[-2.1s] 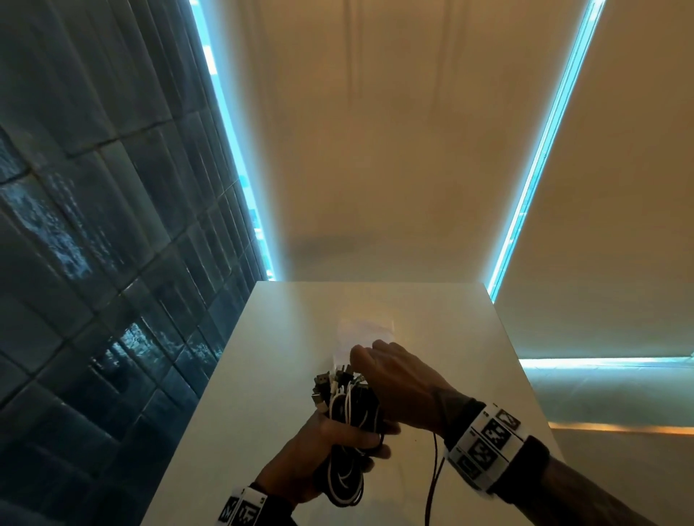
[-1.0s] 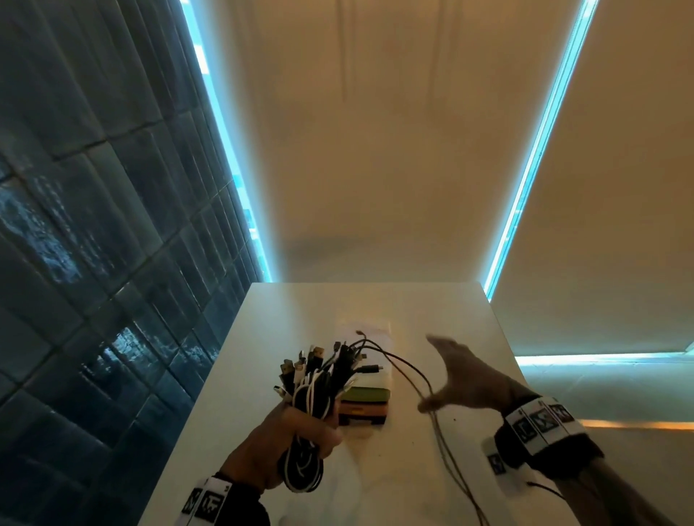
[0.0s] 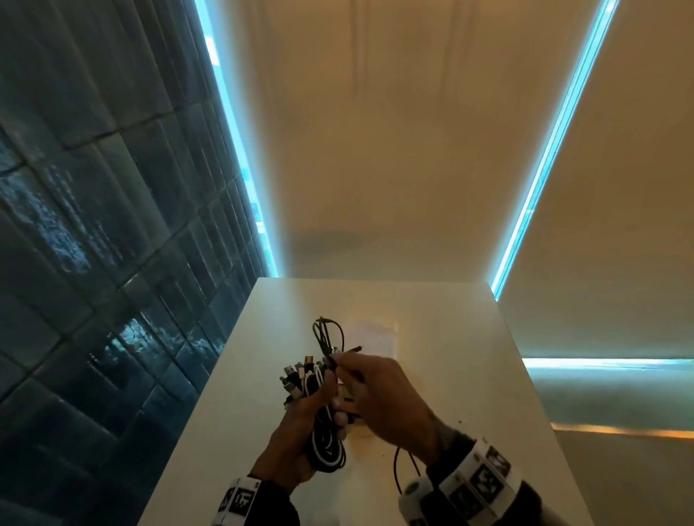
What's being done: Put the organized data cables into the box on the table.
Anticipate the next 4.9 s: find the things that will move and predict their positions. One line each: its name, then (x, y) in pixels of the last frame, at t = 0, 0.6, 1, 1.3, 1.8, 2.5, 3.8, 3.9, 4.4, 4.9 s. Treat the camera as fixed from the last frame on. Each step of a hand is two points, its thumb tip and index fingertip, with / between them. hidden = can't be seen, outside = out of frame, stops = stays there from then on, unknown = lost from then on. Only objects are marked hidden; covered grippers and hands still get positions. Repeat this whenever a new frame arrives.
bundle of black and white data cables: (321, 410) (313, 386) (296, 364) (302, 364) (294, 387) (346, 436) (330, 394) (325, 392) (290, 370) (338, 424)
left hand: (335, 376)/(345, 387) (340, 366)/(331, 378) (319, 363)/(310, 346) (326, 370)/(314, 350) (319, 391)/(320, 366) (371, 468)/(395, 416) (341, 375)/(356, 367) (352, 374)/(355, 368) (316, 362)/(303, 346) (359, 449)/(370, 424)
right hand: (340, 367)/(323, 366) (317, 462)/(320, 468) (391, 443)/(410, 480) (391, 424)/(382, 408) (364, 444)/(378, 465) (390, 369)/(403, 375) (350, 402)/(351, 411) (344, 421)/(343, 428) (373, 465)/(373, 493) (397, 357)/(398, 378)

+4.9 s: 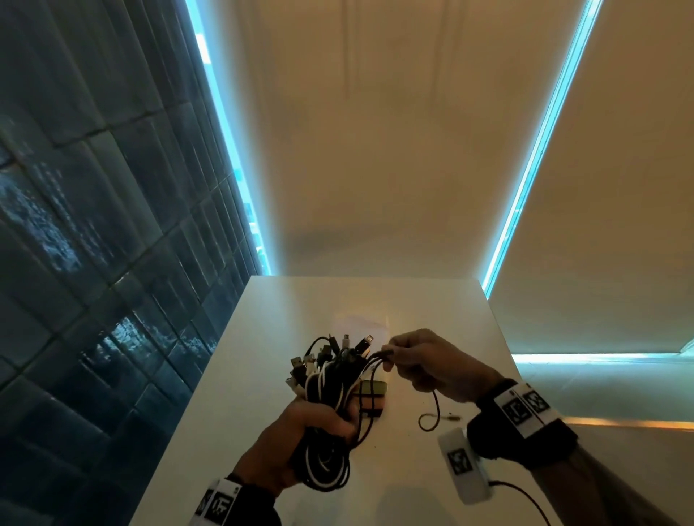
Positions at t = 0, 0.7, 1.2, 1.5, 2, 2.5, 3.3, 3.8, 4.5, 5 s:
bundle of black and white data cables: (329, 412) (328, 403) (307, 417) (325, 422) (317, 387) (310, 383) (323, 402) (320, 403) (334, 422) (335, 426)
left hand: (349, 435)/(360, 412) (357, 421)/(362, 403) (334, 424)/(339, 413) (362, 417)/(361, 406) (335, 356)/(342, 368) (335, 376)/(330, 364) (346, 409)/(363, 378) (347, 398)/(348, 387) (357, 438)/(374, 430) (359, 452)/(352, 458)
right hand: (386, 348)/(387, 368) (348, 377)/(357, 384) (406, 338)/(417, 355) (383, 312)/(379, 323) (332, 405)/(333, 414) (344, 449)/(336, 452) (363, 396)/(364, 398) (360, 362)/(354, 363) (318, 391)/(316, 354) (317, 405)/(310, 363)

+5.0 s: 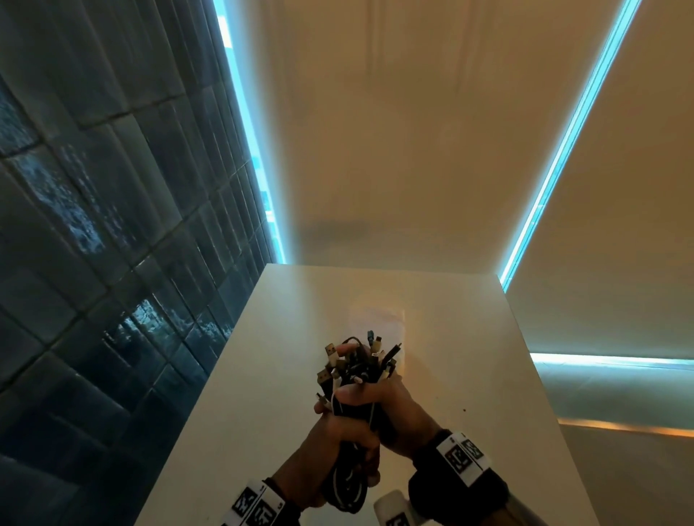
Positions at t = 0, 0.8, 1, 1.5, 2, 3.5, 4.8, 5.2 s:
bundle of black and white data cables: (354, 418) (330, 423) (318, 402) (313, 387) (313, 389) (377, 428) (358, 415) (354, 413)
orange box drawer: (379, 392) (379, 392) (379, 392) (368, 387) (365, 401) (362, 423) stops
left hand: (378, 444)/(370, 450) (355, 443)/(350, 443) (338, 419)/(329, 423) (328, 409)/(319, 406) (325, 417)/(316, 416) (361, 439)/(378, 399) (331, 437)/(336, 423) (350, 428)/(338, 383)
right hand: (336, 395)/(329, 353) (365, 434)/(358, 410) (368, 415)/(364, 408) (369, 406)/(361, 403) (363, 419)/(361, 423) (355, 415)/(348, 408) (349, 402)/(375, 390) (344, 389)/(377, 384)

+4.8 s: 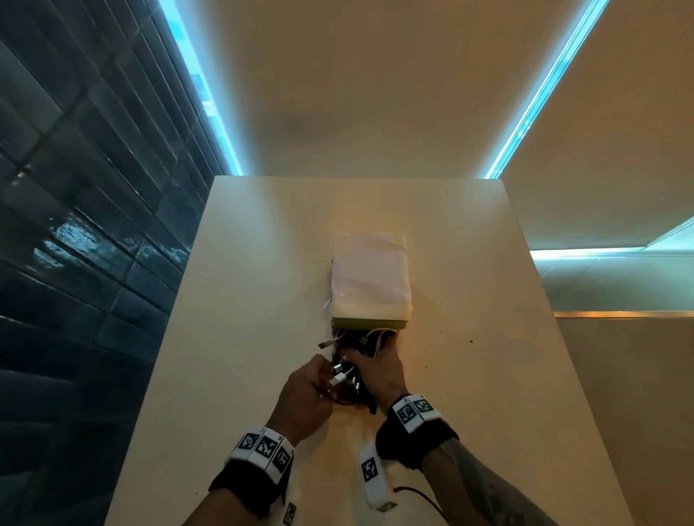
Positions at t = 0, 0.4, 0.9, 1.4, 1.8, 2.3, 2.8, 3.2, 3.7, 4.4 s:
left hand: (330, 395)/(334, 381) (351, 383)/(330, 332) (335, 400)/(349, 354) (354, 394)/(356, 365) (353, 390)/(359, 361) (360, 385)/(366, 359) (358, 434)/(340, 368) (351, 404)/(344, 385) (353, 372)/(342, 355) (348, 390)/(360, 367)
right hand: (346, 352)/(374, 332) (341, 343)/(377, 326) (383, 386)/(384, 334) (401, 387)/(401, 369) (395, 400)/(393, 380) (380, 388)/(382, 324) (384, 380)/(384, 329) (381, 380)/(383, 330) (381, 379)/(385, 330) (402, 414)/(388, 386)

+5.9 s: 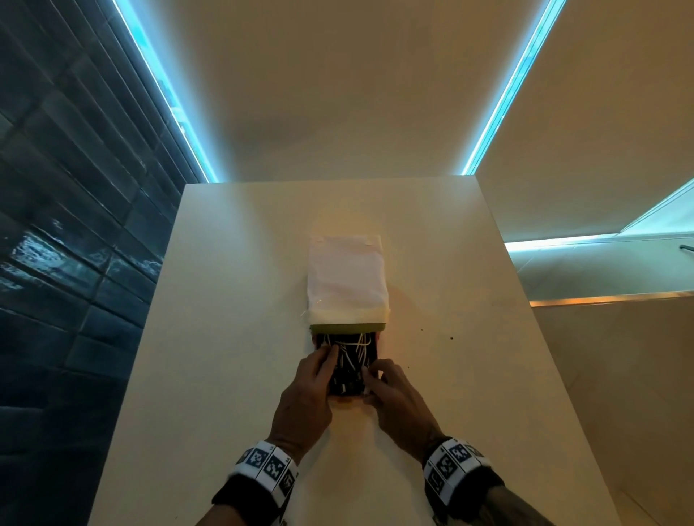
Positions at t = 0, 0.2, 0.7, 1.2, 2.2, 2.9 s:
bundle of black and white data cables: (348, 363) (349, 358) (352, 352) (347, 345) (350, 341) (346, 338)
orange box drawer: (347, 387) (349, 380) (354, 372) (350, 363) (350, 353) (346, 348)
left hand: (330, 393)/(337, 350) (330, 383)/(337, 342) (354, 371)/(350, 355) (349, 374)/(347, 357) (347, 362)/(344, 361) (323, 357)/(308, 349)
right hand: (369, 400)/(359, 375) (369, 389)/(358, 366) (367, 381)/(359, 346) (376, 374)/(346, 345) (372, 373)/(364, 361) (371, 364)/(381, 348)

